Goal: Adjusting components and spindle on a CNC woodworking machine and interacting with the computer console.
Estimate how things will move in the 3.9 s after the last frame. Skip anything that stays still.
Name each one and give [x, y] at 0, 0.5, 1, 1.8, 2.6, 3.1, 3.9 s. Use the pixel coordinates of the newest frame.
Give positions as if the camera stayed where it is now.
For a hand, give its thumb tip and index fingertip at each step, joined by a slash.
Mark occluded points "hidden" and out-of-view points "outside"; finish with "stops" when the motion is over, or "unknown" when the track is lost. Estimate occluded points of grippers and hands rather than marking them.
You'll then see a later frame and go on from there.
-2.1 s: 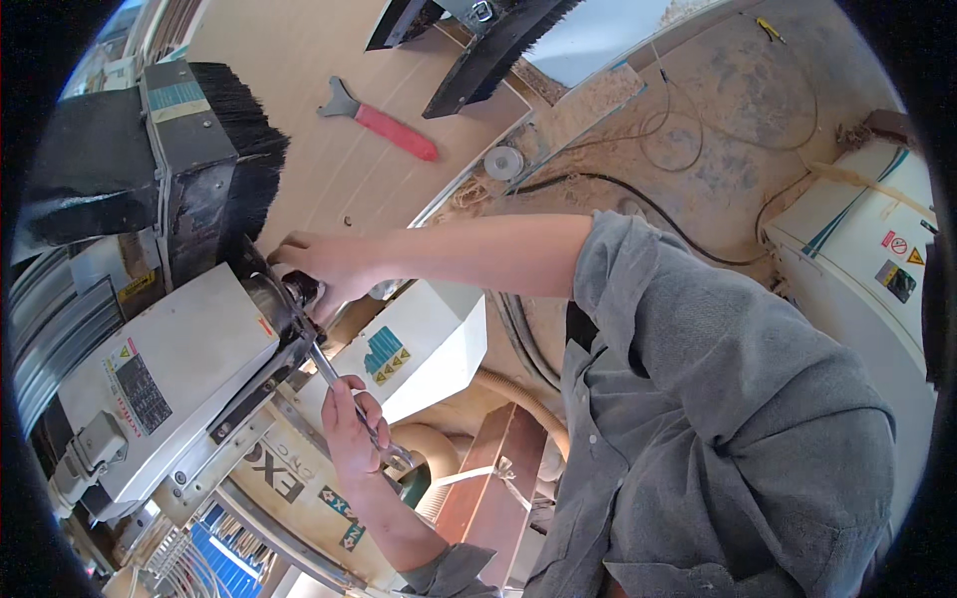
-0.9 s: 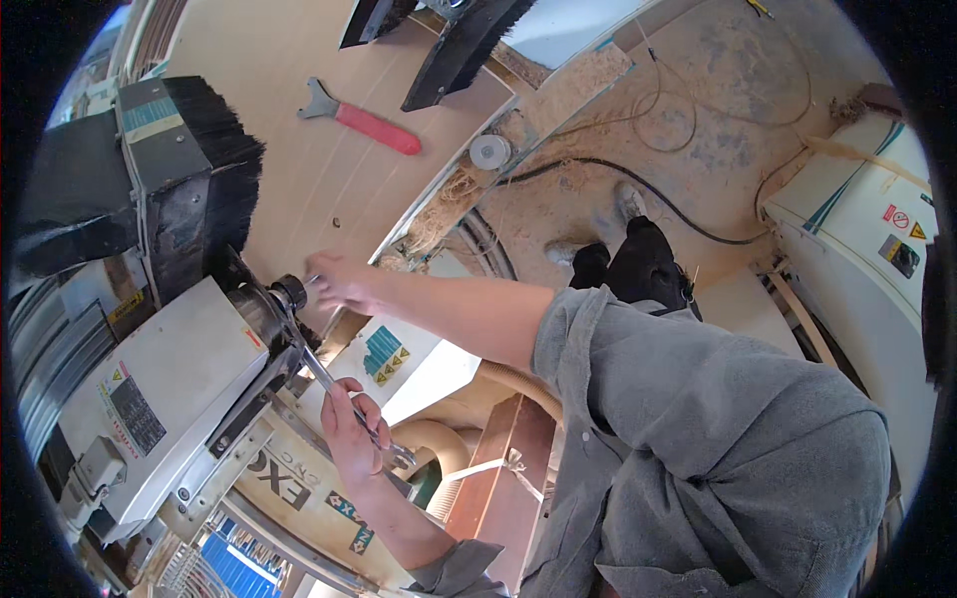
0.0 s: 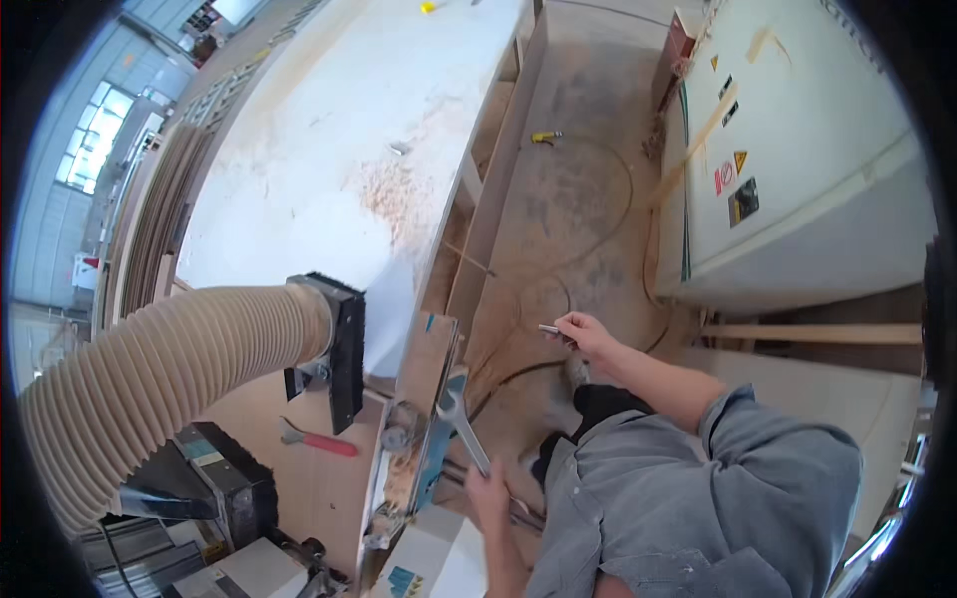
silver open-end wrench: [474, 446] [402, 237] [394, 205] [394, 205] hidden hidden hidden
short metal router bit: [550, 329] [460, 164] [442, 155] [410, 139] hidden hidden hidden
slim metal router bit: [399, 148] [399, 148] hidden hidden [325, 554] [312, 561] [317, 556]
left hand: [494, 456]/[491, 467] [412, 239]/[415, 243] [480, 268]/[468, 265] [485, 502]/[479, 510] [301, 555]/[296, 557] [298, 557]/[290, 555] [299, 558]/[288, 555]
right hand: [555, 321]/[553, 329] [466, 166]/[468, 171] [401, 162]/[396, 160] [443, 321]/[436, 326] [332, 546]/[329, 548] [321, 550]/[314, 552] [328, 558]/[305, 548]

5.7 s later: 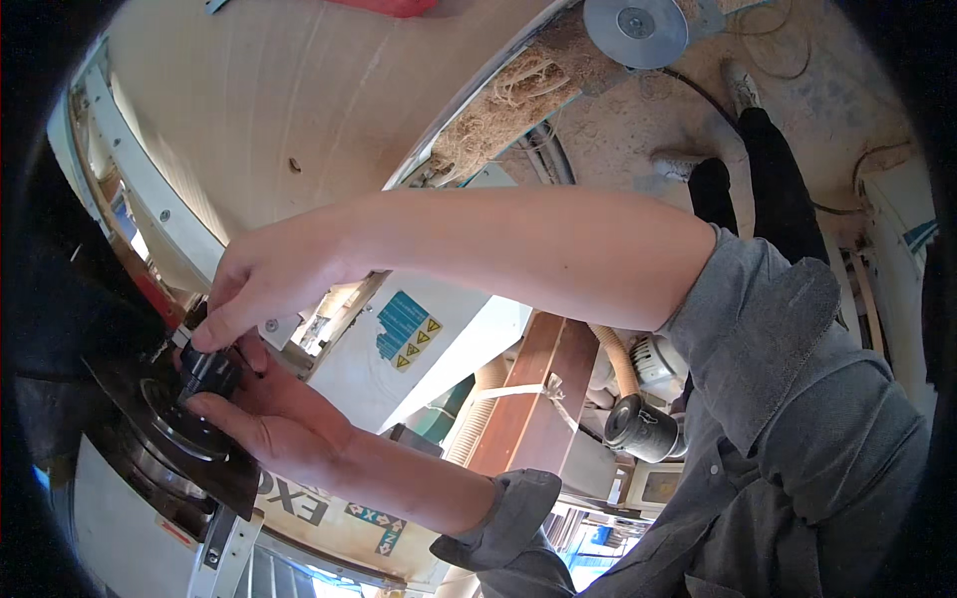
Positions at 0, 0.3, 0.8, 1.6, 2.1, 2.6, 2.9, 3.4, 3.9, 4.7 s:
left hand: [193, 405]/[170, 367] [194, 399]/[179, 357] [195, 401]/[176, 351] [191, 403]/[189, 337] [193, 405]/[183, 355] [190, 404]/[177, 364] [193, 404]/[176, 368] [191, 401]/[177, 357] [194, 408]/[174, 367] [196, 409]/[172, 364]
right hand: [211, 373]/[222, 347] [208, 371]/[240, 360] [190, 346]/[231, 360] [205, 325]/[226, 345] [220, 338]/[235, 343] [224, 340]/[222, 337] [229, 342]/[231, 337] [225, 330]/[224, 316] [250, 363]/[207, 322] [226, 386]/[210, 332]

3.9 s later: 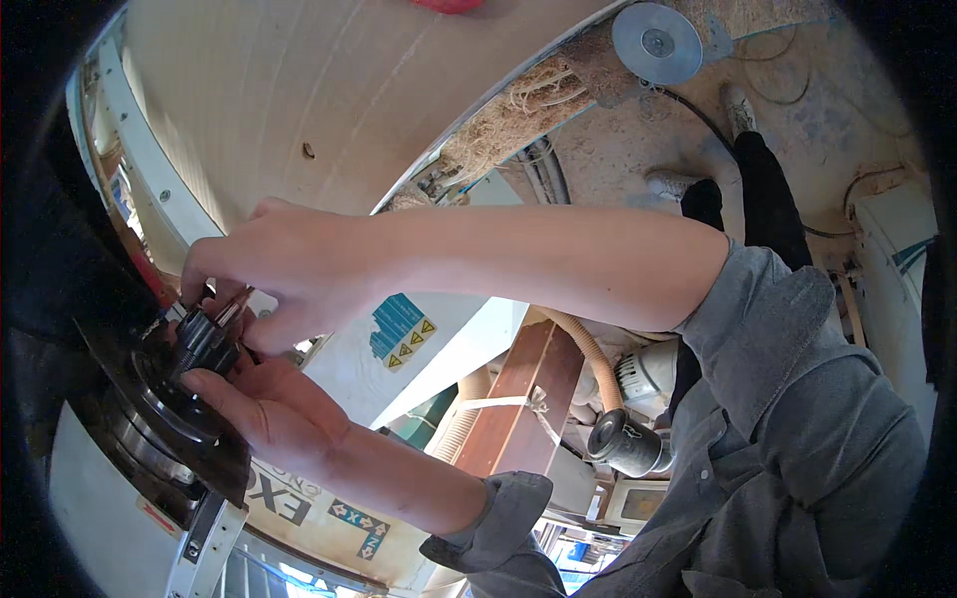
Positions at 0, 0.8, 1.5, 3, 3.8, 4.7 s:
right hand: [246, 343]/[205, 297] [221, 364]/[206, 308] [246, 323]/[241, 304] [252, 332]/[236, 306] [253, 356]/[209, 312] [250, 321]/[239, 298]

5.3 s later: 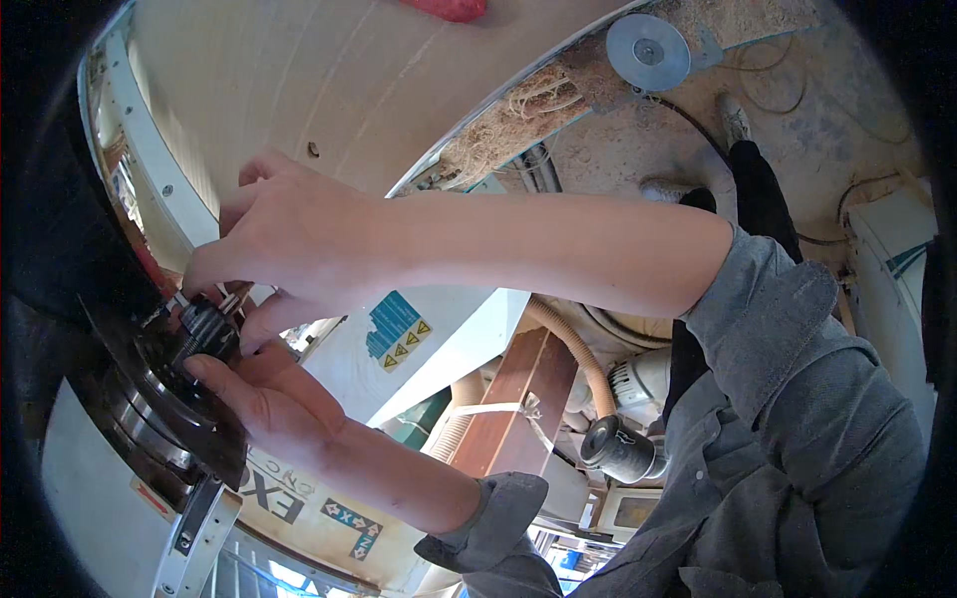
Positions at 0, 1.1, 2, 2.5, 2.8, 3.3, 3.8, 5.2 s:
right hand: [254, 337]/[221, 295] [255, 306]/[246, 284] [258, 311]/[247, 289] [260, 308]/[234, 289] [261, 306]/[243, 283] [264, 314]/[237, 286] [248, 346]/[203, 299] [263, 302]/[247, 288]

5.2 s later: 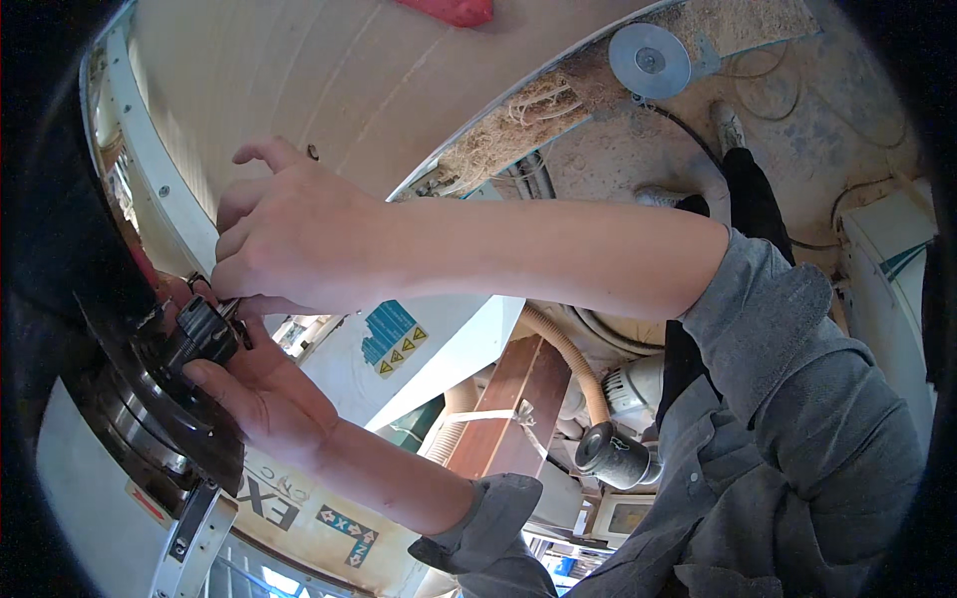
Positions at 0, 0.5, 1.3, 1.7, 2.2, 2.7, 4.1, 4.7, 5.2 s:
slim metal router bit: [232, 308] hidden hidden hidden hidden hidden [256, 280] [256, 280] hidden
black collet nut: [208, 329] [207, 324] [207, 326] [206, 327] [206, 327] [207, 328] [232, 285] [269, 239] hidden
left hand: [183, 373]/[170, 310] [183, 370]/[173, 311] [186, 371]/[165, 311] [183, 370]/[170, 308] [183, 370]/[172, 310] [186, 370]/[173, 312] [209, 324]/[199, 288] [365, 211]/[319, 219] [748, 220]/[750, 141]
right hand: [261, 305]/[244, 291] [253, 310]/[247, 290] [245, 321]/[224, 302] [241, 317]/[230, 301] [237, 320]/[215, 301] [241, 318]/[208, 296] [666, 332]/[662, 306] [888, 267]/[897, 244] [914, 289]/[920, 278]

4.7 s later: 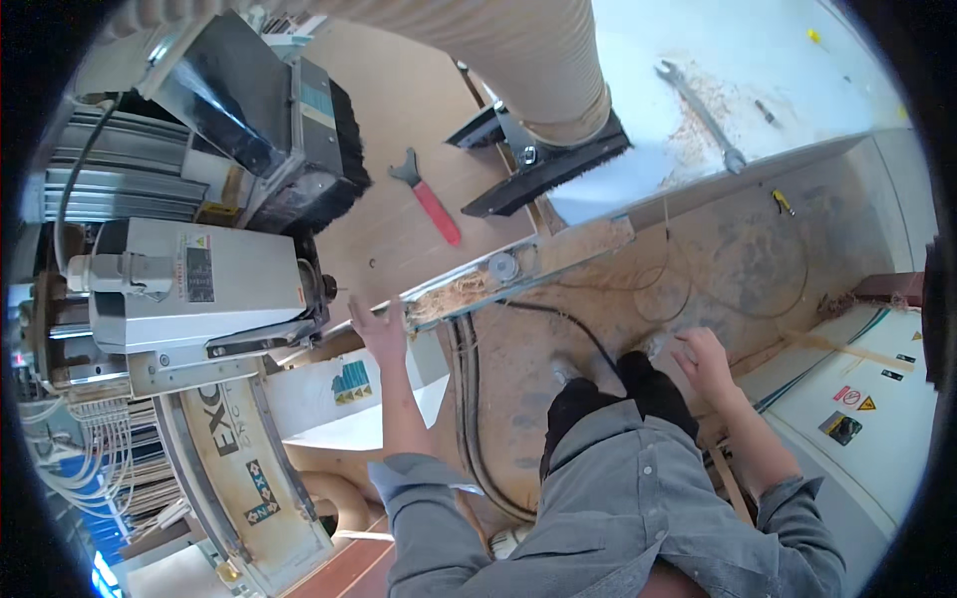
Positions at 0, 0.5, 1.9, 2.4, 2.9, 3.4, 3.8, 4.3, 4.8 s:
left hand: [380, 299]/[351, 295] [570, 348]/[567, 303] unknown
right hand: [676, 354]/[680, 337] [734, 372]/[742, 365] [917, 246]/[915, 250] unknown

